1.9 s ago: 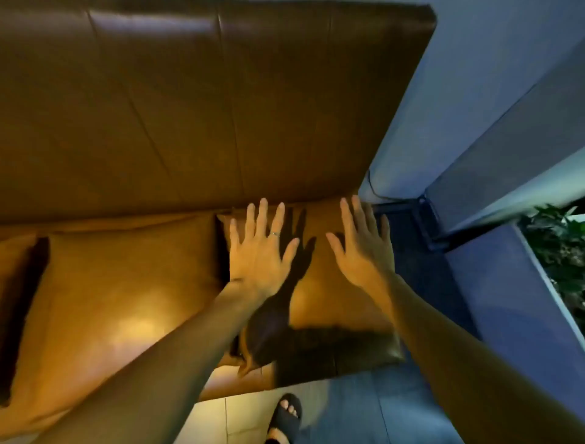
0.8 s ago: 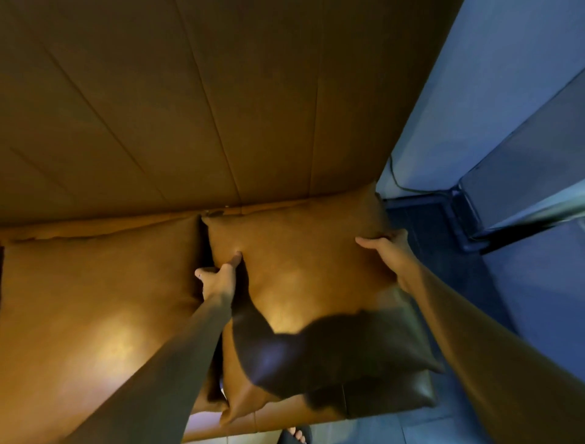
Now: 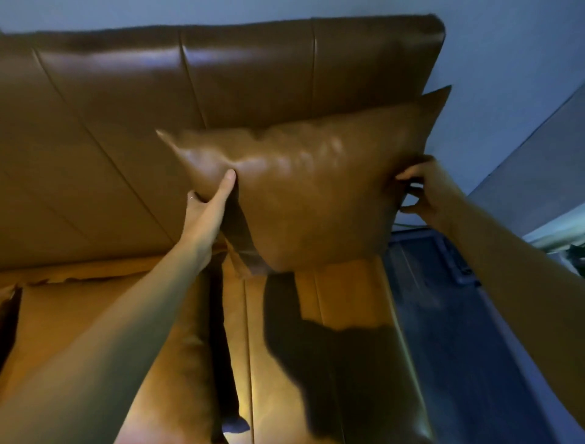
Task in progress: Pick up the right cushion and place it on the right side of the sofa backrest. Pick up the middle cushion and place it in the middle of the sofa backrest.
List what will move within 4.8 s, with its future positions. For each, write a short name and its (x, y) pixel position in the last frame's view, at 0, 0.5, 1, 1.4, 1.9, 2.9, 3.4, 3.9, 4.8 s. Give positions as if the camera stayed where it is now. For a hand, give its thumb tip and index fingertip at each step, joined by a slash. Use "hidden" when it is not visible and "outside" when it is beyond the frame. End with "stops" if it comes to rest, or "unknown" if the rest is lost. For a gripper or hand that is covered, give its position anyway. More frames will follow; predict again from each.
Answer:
brown leather cushion: (311, 188) (312, 203) (312, 204) (301, 209) stops
brown leather cushion: (123, 366) (123, 366) (123, 366) (123, 366) (123, 366) (102, 326) (95, 232) (120, 230) (165, 225)
left hand: (231, 170)/(197, 188) (242, 164)/(201, 183) (244, 159)/(213, 180) (173, 167)/(137, 149) (20, 240)/outside (13, 267)/outside outside outside outside
right hand: (393, 182)/(394, 163) (387, 164)/(391, 167) (377, 159)/(405, 168) (280, 182)/(323, 138) (110, 258)/(145, 217) (100, 276)/(193, 267) (90, 195)/(172, 193) (108, 194)/(180, 191) outside

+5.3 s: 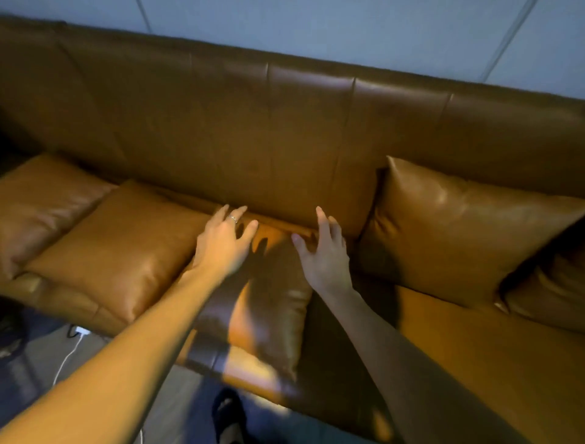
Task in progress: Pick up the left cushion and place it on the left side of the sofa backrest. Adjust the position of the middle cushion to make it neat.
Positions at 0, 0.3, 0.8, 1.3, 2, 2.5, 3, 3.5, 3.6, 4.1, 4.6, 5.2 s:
brown leather cushion: (251, 293) (251, 293) (253, 283) (260, 272) (282, 196) (286, 200) (298, 200) stops
brown leather cushion: (123, 247) (123, 247) (123, 247) (123, 247) (123, 247) (123, 247) (123, 247) (123, 247) (123, 247) (123, 247) (123, 247) (148, 246)
left hand: (254, 223)/(244, 209) (226, 234)/(214, 226) (243, 228)/(216, 221) (236, 205)/(218, 218) (245, 142)/(225, 155) (253, 145)/(233, 157) (247, 151)/(224, 118) (139, 125)/(109, 87) (108, 127)/(76, 92) (71, 170)/(53, 156) (126, 203)/(112, 195) (113, 186)/(98, 197)
right hand: (294, 234)/(320, 208) (274, 239)/(309, 231) (291, 238)/(329, 254) (303, 223)/(334, 241) (324, 165)/(357, 171) (325, 164)/(357, 175) (301, 161)/(335, 135) (197, 143)/(225, 105) (171, 146)/(201, 109) (128, 192)/(164, 177) (166, 216)/(199, 218) (165, 204)/(203, 222)

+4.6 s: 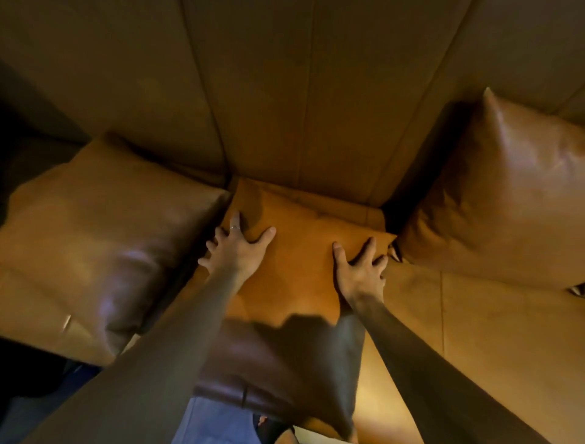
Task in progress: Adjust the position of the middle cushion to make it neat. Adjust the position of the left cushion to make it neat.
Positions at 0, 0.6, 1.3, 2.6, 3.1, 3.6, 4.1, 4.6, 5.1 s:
brown leather cushion: (283, 293) (292, 281) (311, 166) (324, 159) stops
brown leather cushion: (105, 233) (105, 233) (105, 233) (105, 233) (105, 233) (105, 233) (119, 230) (92, 170) (93, 115)
left hand: (273, 227)/(233, 210) (266, 205)/(215, 216) (267, 89)/(212, 119) (114, 35)/outside outside (35, 164)/(7, 156) (87, 168)/(69, 172) (10, 103)/(5, 131) (17, 56)/(20, 100)
right hand: (338, 243)/(375, 238) (355, 231)/(383, 246) (380, 128)/(430, 121) (263, 110)/(324, 26) (16, 166)/(95, 73) (128, 193)/(189, 185) (172, 191)/(217, 202) (125, 142)/(194, 133) (108, 76)/(182, 81)

